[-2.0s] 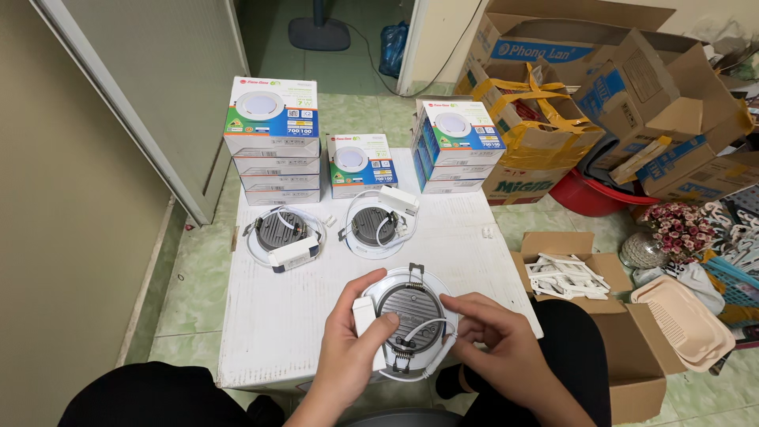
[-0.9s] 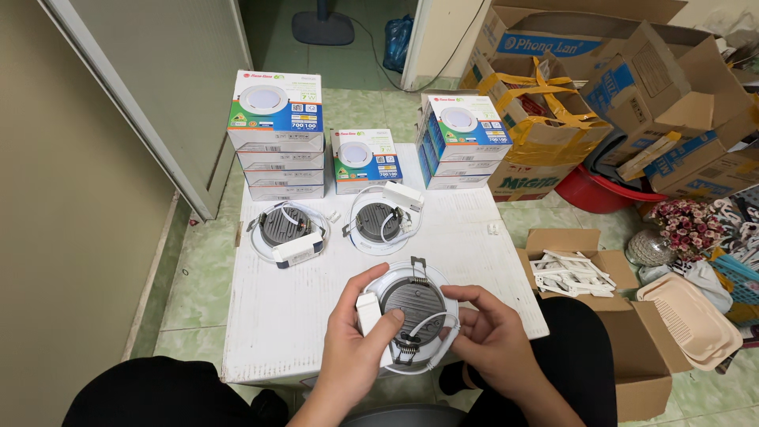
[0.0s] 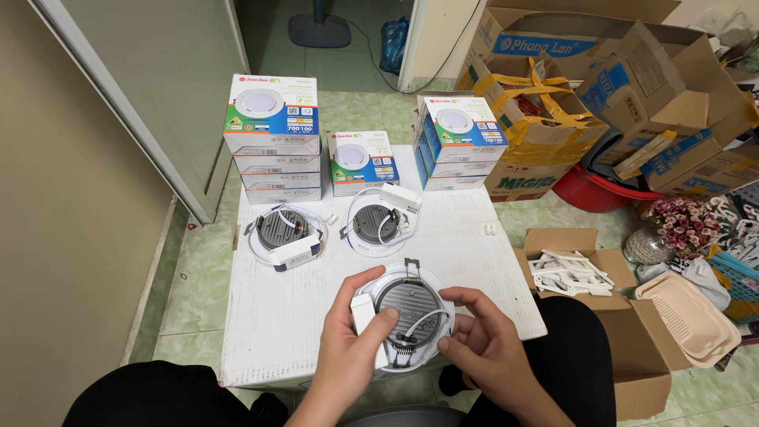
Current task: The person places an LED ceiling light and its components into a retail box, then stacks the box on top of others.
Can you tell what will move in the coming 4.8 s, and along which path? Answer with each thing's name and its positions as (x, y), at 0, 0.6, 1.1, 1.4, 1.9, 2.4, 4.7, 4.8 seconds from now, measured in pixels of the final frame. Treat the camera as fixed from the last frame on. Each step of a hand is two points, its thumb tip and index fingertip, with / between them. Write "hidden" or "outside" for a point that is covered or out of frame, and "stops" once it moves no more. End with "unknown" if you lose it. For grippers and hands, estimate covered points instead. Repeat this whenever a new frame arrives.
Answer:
round LED downlight with white driver: (407, 314) (403, 304) (396, 301) (398, 302) (404, 305) (405, 313) hidden hidden
LED downlight retail box: (464, 126) (464, 126) (464, 126) (464, 126) (464, 126) (464, 126) (439, 167) (434, 217)
left hand: (393, 309)/(386, 270) (389, 299)/(379, 262) (382, 298)/(374, 258) (384, 299)/(373, 260) (388, 303)/(382, 262) (391, 304)/(394, 264) (414, 153)/(410, 118) (404, 191)/(422, 170)
right hand: (438, 341)/(438, 296) (478, 388)/(494, 349) (496, 397)/(513, 403) (475, 323)/(466, 291) (440, 321)/(434, 283) (438, 331)/(433, 290) unknown

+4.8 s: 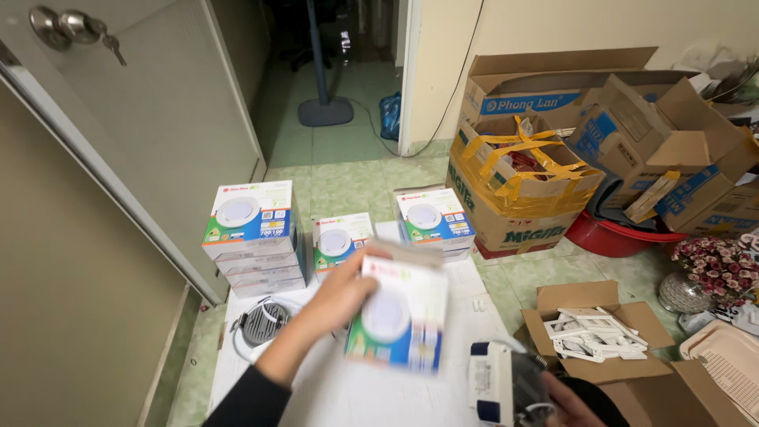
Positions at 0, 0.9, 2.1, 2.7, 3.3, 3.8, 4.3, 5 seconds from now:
round LED downlight with white driver: hidden (401, 368) (386, 352) (373, 373) (366, 382) (372, 382) (364, 374) (331, 354)
LED downlight retail box: (398, 312) outside (376, 411) (376, 397) (378, 395) (385, 390) (376, 386) (346, 363)
small white wire connector: (479, 305) (479, 305) (479, 305) (479, 305) (479, 305) (479, 305) (476, 304) (414, 276)
left hand: (370, 286)/(388, 260) (364, 346)/(377, 350) (362, 385)/(353, 341) (352, 403)/(341, 360) (357, 405)/(351, 362) (361, 402)/(352, 365) (350, 395)/(322, 368) (322, 343)/(303, 326)

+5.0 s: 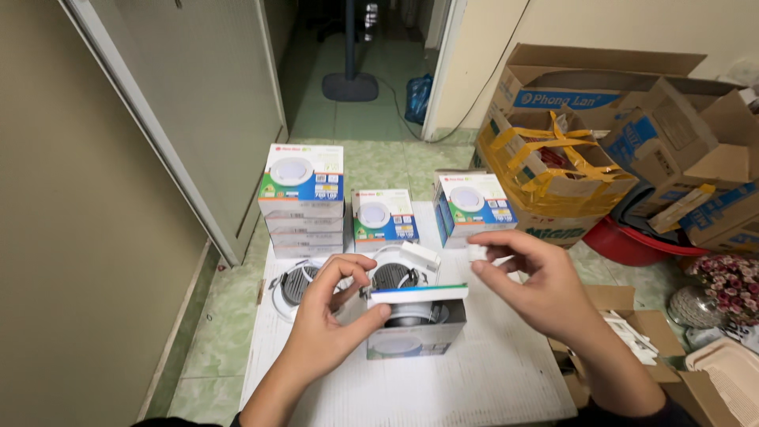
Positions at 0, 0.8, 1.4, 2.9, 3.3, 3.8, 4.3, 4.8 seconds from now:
round LED downlight with white driver: (410, 316) (427, 284) stops
LED downlight retail box: (414, 327) (431, 298) stops
small white wire connector: (477, 253) (432, 252) (431, 258) (435, 261) stops
left hand: (386, 306)/(368, 288) (427, 266)/(427, 240) (426, 271)/(428, 242) (438, 274)/(435, 243) (435, 273)/(435, 243) (435, 270)/(433, 237) (434, 270)/(433, 248) (435, 269)/(432, 246)
right hand: (477, 264)/(469, 244) (436, 272)/(433, 241) (443, 276)/(436, 249) (446, 279)/(442, 262) (447, 279)/(439, 274) stops

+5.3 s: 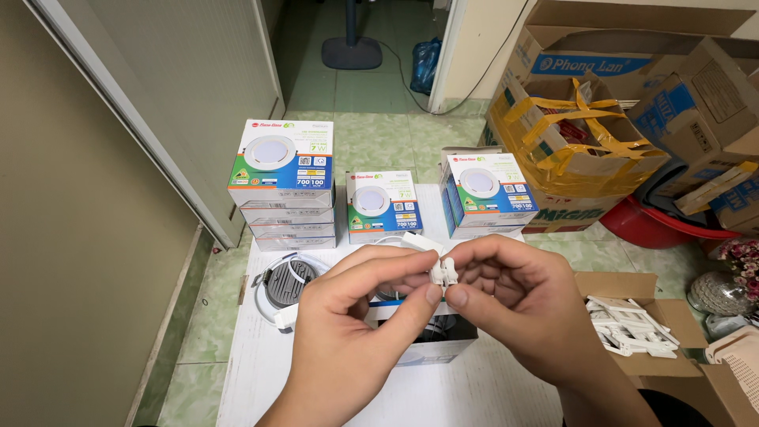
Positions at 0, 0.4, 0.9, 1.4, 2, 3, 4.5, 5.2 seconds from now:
left hand: (435, 290)/(438, 262) (436, 290)/(439, 262) (437, 289)/(440, 262) (438, 294)/(431, 267) (434, 291)/(435, 268) (435, 295)/(431, 268) (453, 305)/(436, 273) (433, 296)/(435, 269)
right hand: (449, 296)/(446, 268) (449, 298)/(444, 259) (445, 298)/(450, 261) (439, 300)/(446, 256) (443, 300)/(448, 262) (445, 301)/(451, 263) (439, 306)/(447, 271) (437, 306)/(448, 275)

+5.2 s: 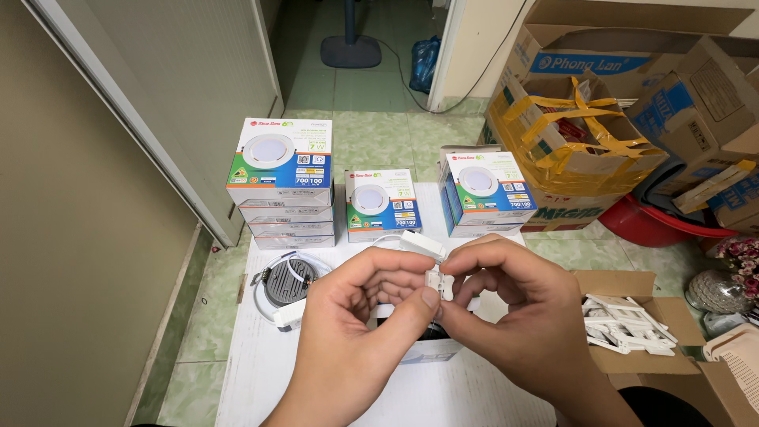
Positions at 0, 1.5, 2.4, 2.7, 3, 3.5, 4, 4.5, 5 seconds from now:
round LED downlight with white driver: (433, 332) (406, 331) hidden hidden hidden hidden hidden hidden hidden
LED downlight retail box: (431, 344) (412, 325) (409, 326) (411, 325) (412, 323) (396, 329) (390, 214) (376, 188) (382, 188)
left hand: (432, 295)/(435, 267) (375, 303)/(388, 311) (379, 338)/(392, 316) (378, 346)/(393, 321) (375, 345)/(380, 288) (388, 317)/(375, 297) (367, 303)/(354, 274) (424, 356)/(423, 346) (430, 362)/(425, 353)
right hand: (436, 304)/(447, 273) (488, 327)/(448, 309) (450, 338)/(445, 328) (452, 337)/(444, 332) (449, 339)/(446, 325) (401, 384)/(392, 289) (409, 270)/(373, 167) (388, 233)/(348, 156) (410, 220)/(410, 222)

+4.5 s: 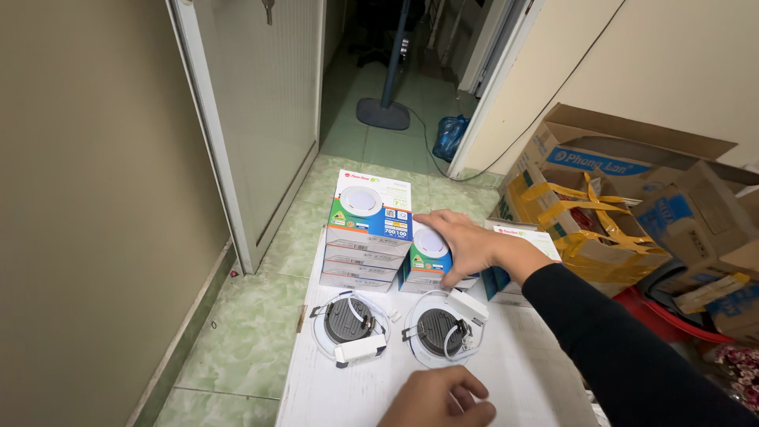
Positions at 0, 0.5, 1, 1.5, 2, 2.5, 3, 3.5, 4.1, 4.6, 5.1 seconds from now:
round LED downlight with white driver: (441, 332) (441, 332) (444, 332) (450, 352) (449, 360) (466, 368) (510, 358) (516, 313) (522, 304) (530, 310) (538, 320)
left hand: (490, 412)/(484, 402) (486, 421)/(478, 411) (435, 359)/(441, 329) (442, 372)/(438, 339) (441, 383)/(420, 365) (466, 381)/(449, 372) (500, 349)/(477, 309) (470, 319)/(468, 290) (478, 315)/(465, 284) (480, 320)/(471, 288) (486, 324)/(488, 299)
right hand: (446, 289)/(416, 215) (473, 281)/(471, 283) (484, 322)/(487, 309) (514, 358)/(524, 344) (480, 367)/(479, 350) (473, 418)/(471, 364) (515, 369)/(524, 336) (533, 325)/(526, 299) (553, 326)/(546, 298) (564, 337)/(561, 304) (565, 341)/(571, 311)

